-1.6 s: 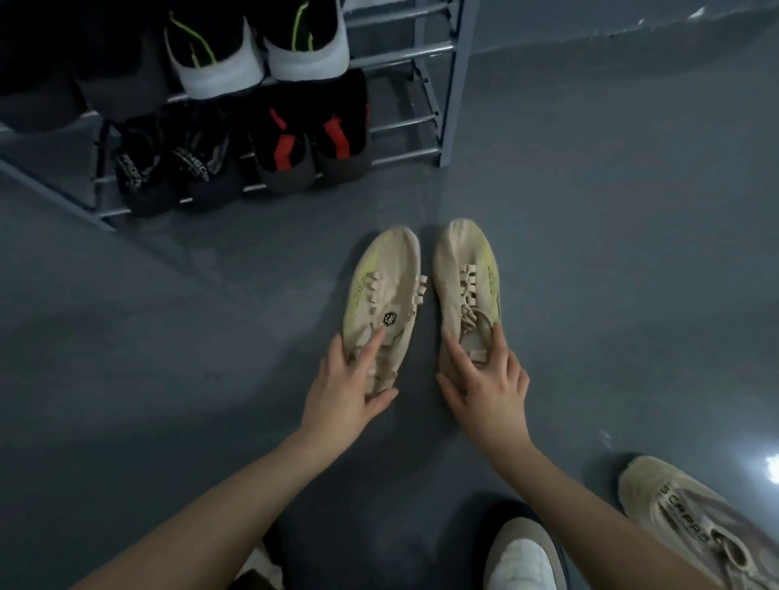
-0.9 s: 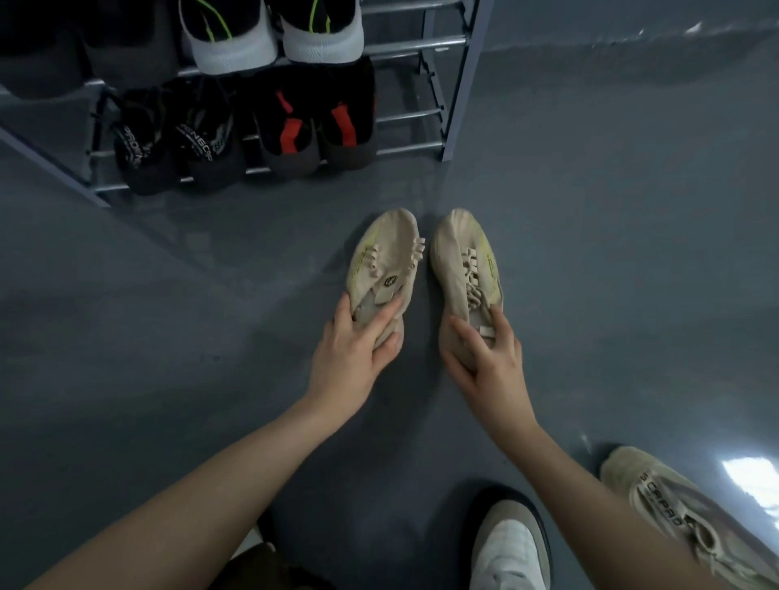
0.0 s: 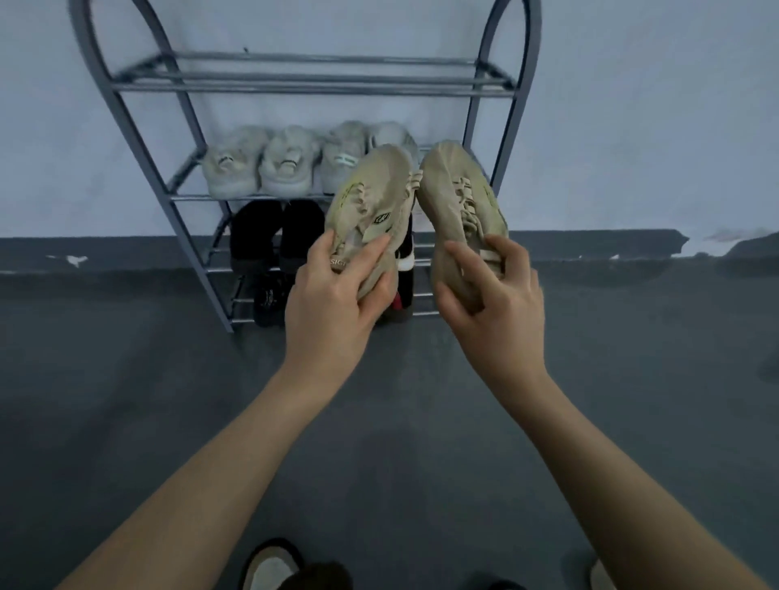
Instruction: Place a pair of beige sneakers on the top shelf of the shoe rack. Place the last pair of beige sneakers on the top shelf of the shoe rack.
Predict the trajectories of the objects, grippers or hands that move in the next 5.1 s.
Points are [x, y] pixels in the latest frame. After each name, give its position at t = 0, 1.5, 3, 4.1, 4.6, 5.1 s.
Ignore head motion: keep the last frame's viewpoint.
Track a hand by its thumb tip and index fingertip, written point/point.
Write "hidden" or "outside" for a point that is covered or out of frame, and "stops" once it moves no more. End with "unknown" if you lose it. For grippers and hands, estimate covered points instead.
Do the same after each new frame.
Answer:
beige sneaker with yellow-green marking: [371, 213] [175, 15] [169, 28] hidden hidden hidden
beige sneaker with yellow-green marking: [463, 217] [250, 21] [239, 33] hidden hidden hidden
beige sneaker with grey and pink panels: hidden hidden hidden outside outside [207, 482]
left hand: [388, 272]/[383, 233] [210, 54]/[198, 16] [175, 132]/[168, 105] outside outside/[51, 567] [210, 526]/[161, 496]
right hand: [441, 280]/[447, 246] [244, 63]/[257, 32] [248, 138]/[253, 124] outside [121, 560]/[112, 551] [203, 471]/[209, 444]

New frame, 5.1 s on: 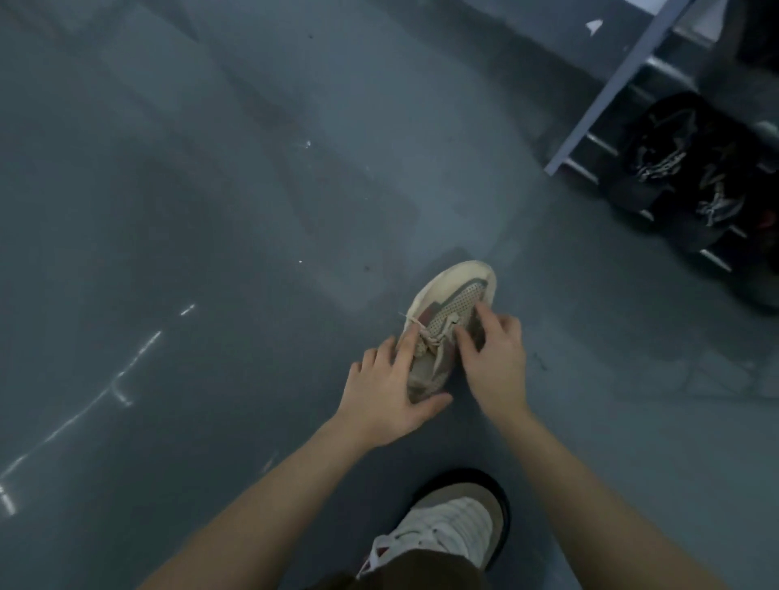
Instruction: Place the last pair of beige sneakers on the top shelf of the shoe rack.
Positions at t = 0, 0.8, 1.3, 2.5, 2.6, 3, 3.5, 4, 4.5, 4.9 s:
beige sneaker with grey and pink panels: [443, 331] [644, 247] outside [772, 582] [772, 582] [772, 582] outside outside [769, 526] outside
left hand: [449, 401]/[413, 322] [639, 348]/[649, 252] outside outside outside outside outside outside outside outside
right hand: [460, 329]/[475, 302] [682, 282]/[686, 247] outside outside outside outside outside outside outside outside

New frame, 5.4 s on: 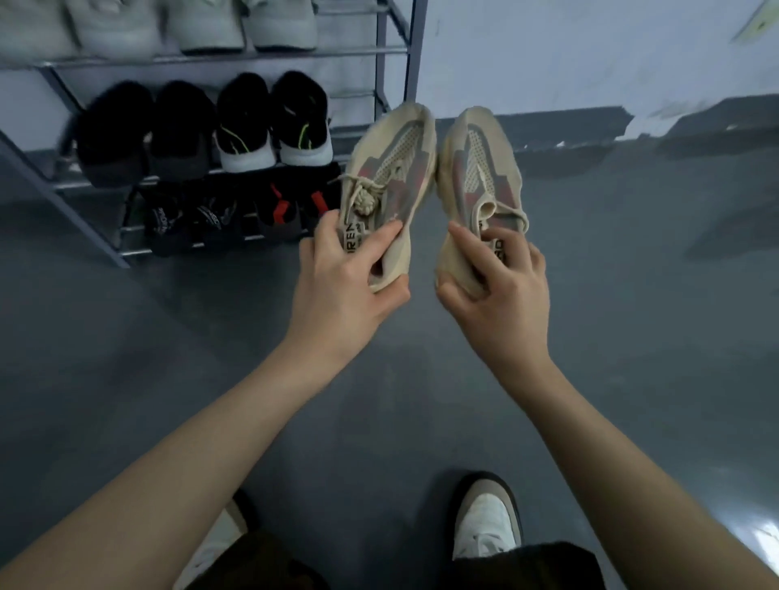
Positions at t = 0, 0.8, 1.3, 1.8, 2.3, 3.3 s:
beige sneaker with grey and pink panels: [385, 195] outside outside outside outside outside
beige sneaker with grey and pink panels: [480, 201] outside outside outside outside outside
left hand: [402, 276]/[395, 217] outside outside outside outside outside
right hand: [445, 273]/[454, 225] outside outside outside outside outside

